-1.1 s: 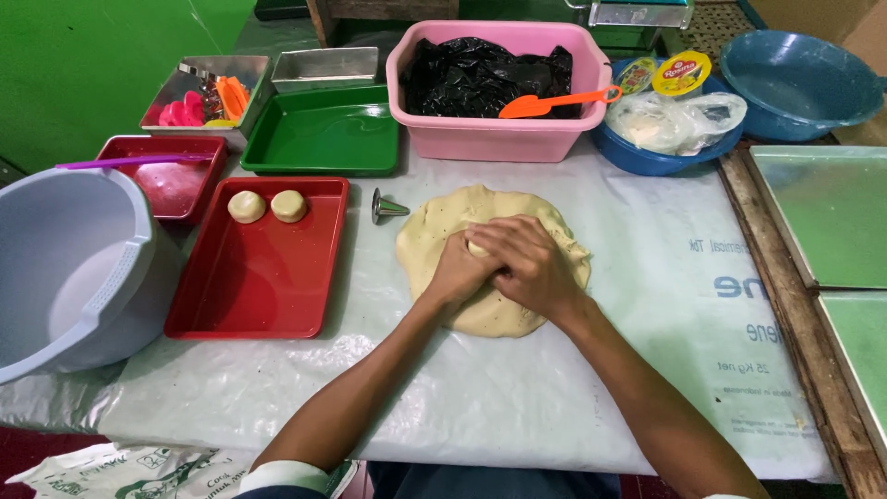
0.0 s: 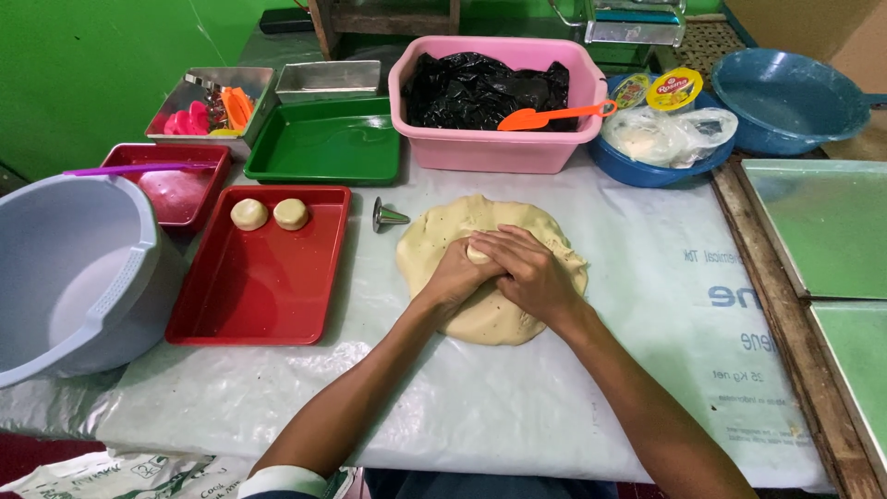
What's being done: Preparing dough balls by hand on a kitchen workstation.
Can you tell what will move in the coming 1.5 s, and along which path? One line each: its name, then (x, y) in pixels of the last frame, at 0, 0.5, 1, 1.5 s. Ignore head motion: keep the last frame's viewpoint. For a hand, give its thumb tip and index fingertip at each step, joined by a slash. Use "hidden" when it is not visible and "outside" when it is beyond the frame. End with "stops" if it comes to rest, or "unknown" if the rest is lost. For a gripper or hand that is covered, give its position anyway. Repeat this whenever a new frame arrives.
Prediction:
small round dough ball: (480, 252) (478, 247) (487, 245) (504, 260)
left hand: (521, 265)/(510, 256) (515, 258)/(504, 239) (489, 228)/(483, 217) (515, 277)/(484, 208)
right hand: (496, 263)/(470, 239) (481, 271)/(478, 227) (472, 267)/(485, 229) (476, 273)/(481, 247)

